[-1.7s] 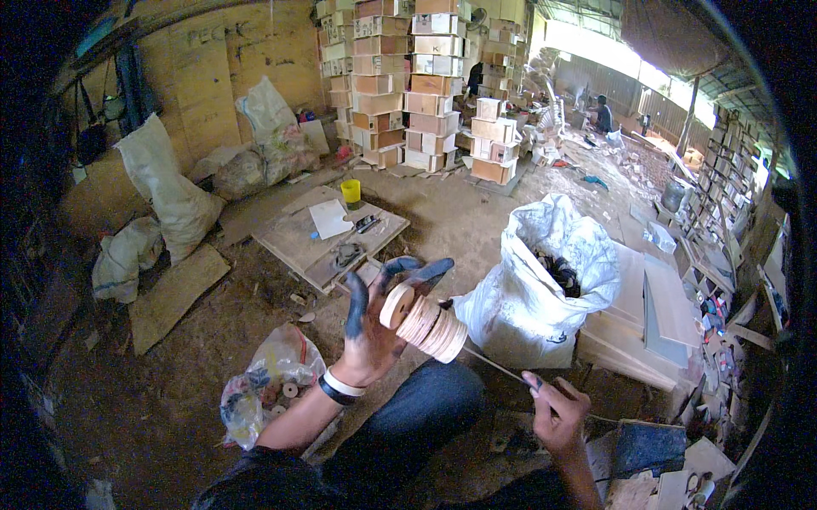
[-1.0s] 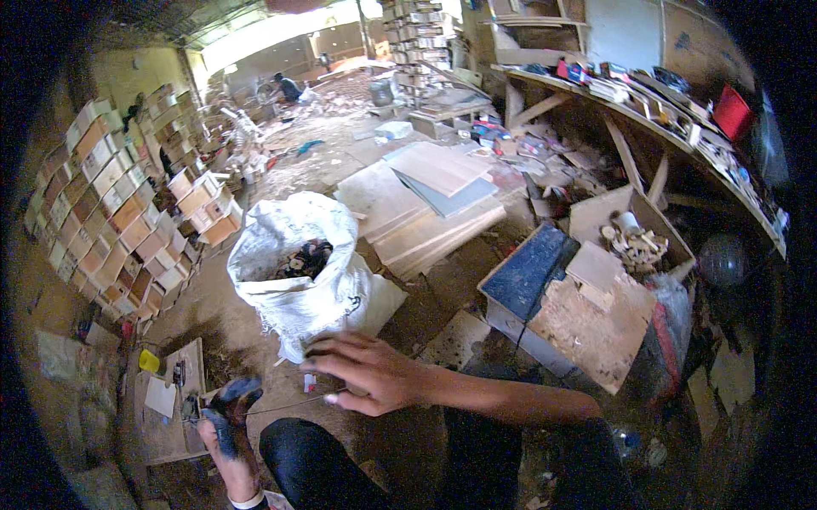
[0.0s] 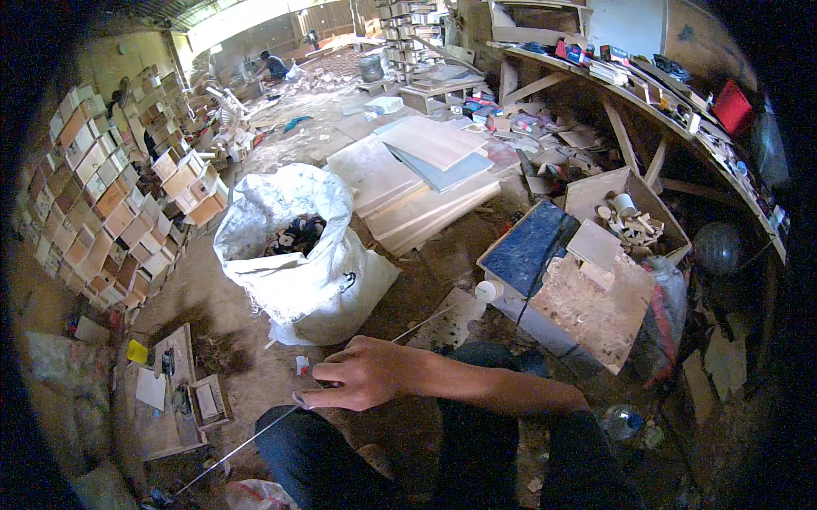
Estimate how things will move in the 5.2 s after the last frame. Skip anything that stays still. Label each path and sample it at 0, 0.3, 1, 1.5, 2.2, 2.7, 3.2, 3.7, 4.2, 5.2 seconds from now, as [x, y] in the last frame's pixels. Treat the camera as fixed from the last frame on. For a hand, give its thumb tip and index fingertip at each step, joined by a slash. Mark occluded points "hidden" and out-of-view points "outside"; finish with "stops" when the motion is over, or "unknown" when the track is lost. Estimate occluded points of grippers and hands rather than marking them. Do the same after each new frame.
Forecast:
long thin metal wire: [255, 436] [269, 433] [232, 377] [225, 343] [244, 383] [248, 343] [252, 325] [251, 318] [254, 313] [280, 411]
left hand: [151, 469]/[144, 449] [157, 469]/[154, 451] outside outside outside outside outside outside outside outside/[211, 507]
right hand: [327, 400]/[302, 399] [335, 407]/[302, 408] [352, 386]/[353, 384] [347, 370]/[343, 363] [339, 378]/[355, 387] [354, 366]/[346, 359] [347, 360]/[344, 356] [349, 355]/[344, 350] [349, 350]/[347, 349] [350, 392]/[332, 391]

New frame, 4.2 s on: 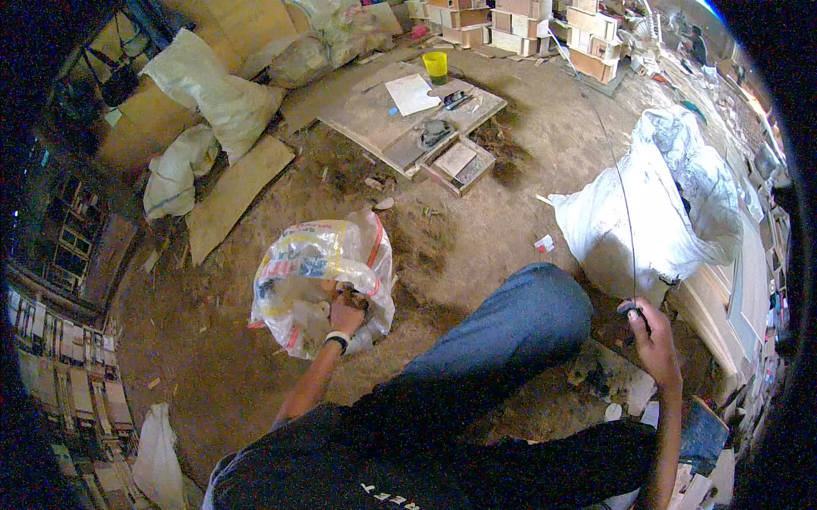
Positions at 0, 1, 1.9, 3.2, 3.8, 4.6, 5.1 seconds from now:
long thin metal wire: [623, 191] [553, 267] [517, 269] [535, 253] [575, 223] [747, 245] [708, 183]
stack of wooden discs: [352, 298] [355, 247] [371, 188] [441, 197] [505, 136] [720, 306] [694, 313]
left hand: [364, 306]/[358, 299] [325, 231]/[358, 216] [392, 217]/[414, 169] [364, 83]/[421, 93] [321, 78]/[389, 63] [439, 316]/[438, 316] [523, 295]/[527, 289]
right hand: [632, 315]/[627, 309] [613, 343]/[604, 321] [616, 339]/[601, 323] [620, 333]/[607, 315] [644, 320]/[634, 317] [704, 336]/[712, 313] [687, 334]/[691, 312]

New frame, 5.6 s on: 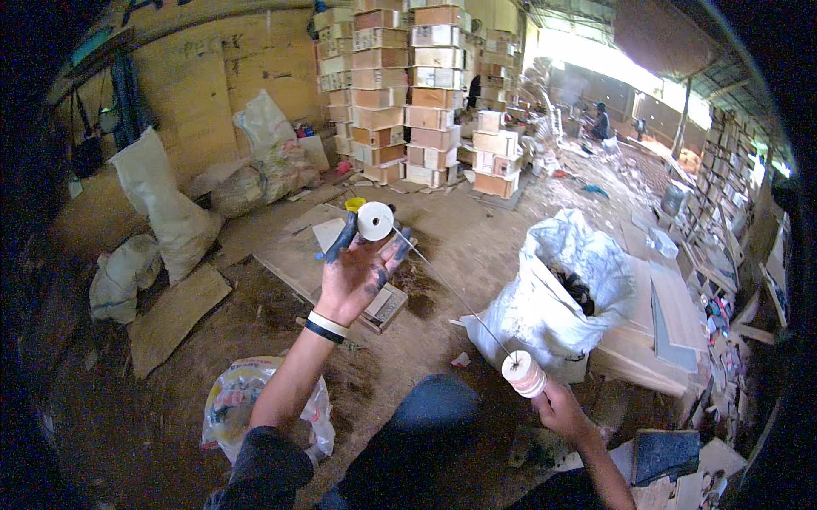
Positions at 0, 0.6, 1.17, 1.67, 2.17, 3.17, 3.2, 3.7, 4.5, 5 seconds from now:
long thin metal wire: [453, 291] [461, 295] [476, 297] [540, 298] [551, 288] [549, 293] [550, 292] [543, 293] [453, 369] [426, 352]
round wooden disc: [374, 221] [481, 322] hidden hidden hidden hidden hidden hidden hidden hidden
stack of wooden discs: hidden hidden hidden hidden hidden hidden hidden hidden [310, 336] [329, 301]
left hand: [348, 219]/[382, 211] [466, 305]/[479, 281] [472, 281]/[483, 277] [290, 435]/[287, 433] [277, 434]/[266, 425] [290, 419]/[285, 413] [292, 418]/[286, 413] [292, 419]/[286, 413] [284, 325]/[307, 318] [301, 290]/[326, 285]
right hand: [535, 392]/[530, 374] [531, 397]/[527, 382] [538, 401]/[534, 396] [556, 386]/[550, 384] [561, 389]/[562, 380] [563, 389]/[560, 383] [564, 389]/[562, 382] [559, 388]/[554, 378] [534, 427]/[512, 401] [540, 421]/[518, 403]

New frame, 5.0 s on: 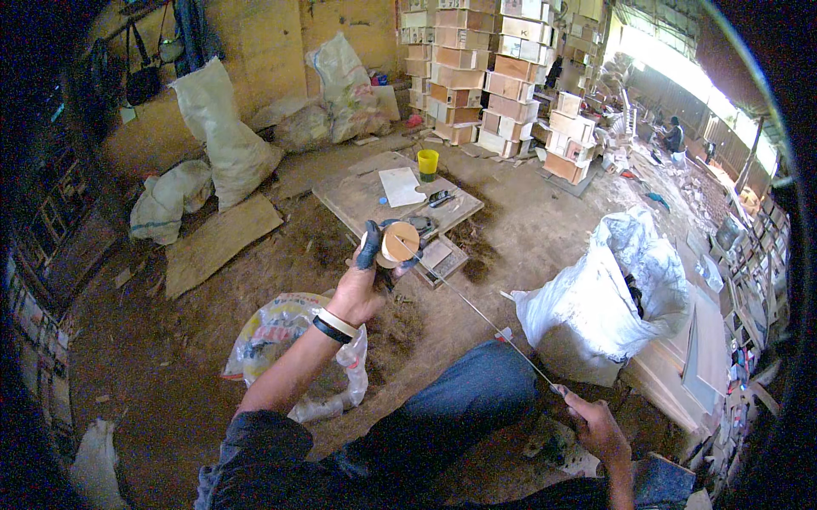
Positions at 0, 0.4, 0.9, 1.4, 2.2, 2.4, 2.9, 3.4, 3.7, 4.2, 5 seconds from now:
long thin metal wire: [483, 316] [480, 313] [495, 331] [500, 329] [612, 318] [593, 331] [615, 273] [622, 270] [620, 272] [618, 286] [611, 291]
stack of wooden discs: [397, 244] [384, 232] [395, 233] [405, 233] hidden hidden hidden hidden hidden hidden hidden
left hand: [370, 226]/[396, 227] [364, 214]/[388, 209] [354, 196]/[400, 196] [357, 184]/[400, 192] [599, 283]/[607, 276] [578, 294]/[589, 280] [316, 360]/[315, 356] [325, 338]/[323, 323] [324, 355]/[314, 344] [333, 378]/[325, 367] [333, 375]/[327, 365]
right hand: [575, 415]/[561, 390] [573, 416]/[559, 390] [573, 413]/[558, 387] [569, 411]/[560, 383] [614, 385]/[613, 373] [589, 405]/[587, 401] [595, 396]/[589, 394] [595, 392]/[592, 393] [598, 391]/[596, 388] [598, 390]/[594, 391] [593, 391]/[588, 392]

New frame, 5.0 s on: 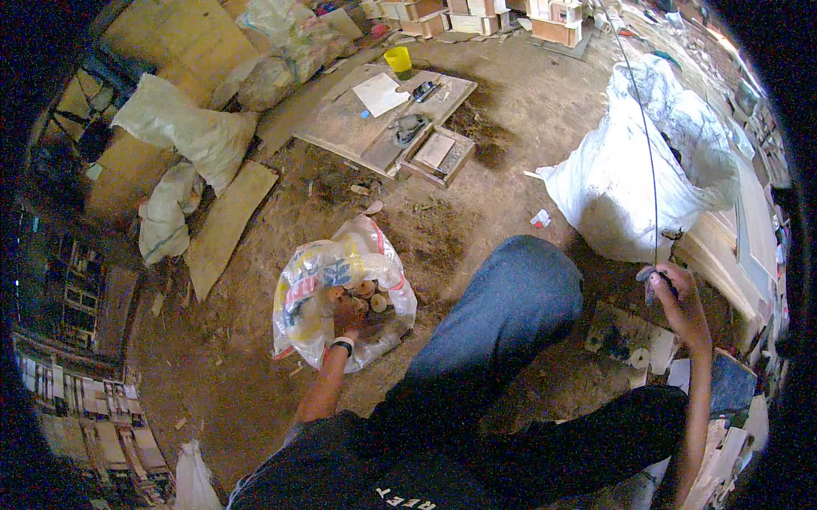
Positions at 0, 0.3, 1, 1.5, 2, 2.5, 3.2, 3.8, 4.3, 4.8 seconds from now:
long thin metal wire: [650, 153] [652, 154] [656, 157] [659, 152] [660, 150] [655, 150] [583, 241] [490, 246] [487, 254] [550, 269]
stack of wooden discs: hidden hidden hidden hidden [357, 300] [370, 295] [374, 287] [343, 194] [343, 183] [446, 208]
left hand: [374, 310]/[365, 301] [368, 314]/[361, 308] [352, 304]/[346, 298] [366, 308]/[363, 300] [362, 306]/[358, 297] [353, 289]/[351, 282] [358, 294]/[365, 280] [317, 215]/[320, 159] [334, 211]/[329, 149] [433, 265]/[459, 126]
right hand: [652, 280]/[647, 281] [652, 277]/[646, 281] [661, 274]/[657, 272] [657, 275]/[652, 278] [656, 276]/[651, 279] [657, 276]/[652, 277] [623, 322]/[612, 301] [620, 351]/[597, 318] [617, 357]/[592, 326] [619, 350]/[606, 318]

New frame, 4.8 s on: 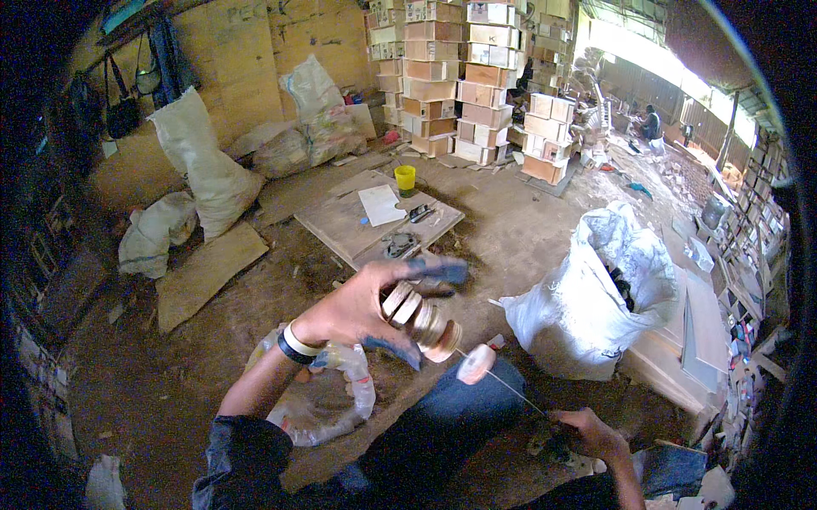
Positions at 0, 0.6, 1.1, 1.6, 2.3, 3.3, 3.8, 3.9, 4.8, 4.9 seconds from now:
long thin metal wire: [500, 380] [510, 335] [535, 344] [515, 339] [588, 288] [578, 300] stops
stack of wooden discs: [423, 321] [495, 352] [582, 455] stops
left hand: [427, 359]/[459, 269] [459, 265]/[454, 243] [481, 220]/[497, 205] [393, 274]/[403, 276] [317, 371]/[311, 362] [307, 371]/[302, 360] [311, 392]/[306, 381] stops
right hand: [557, 444]/[546, 419] [597, 413]/[592, 392] [568, 424]/[560, 408] [575, 414]/[578, 404] [587, 404]/[590, 401] [582, 403]/[585, 393] [586, 399]/[592, 401] stops

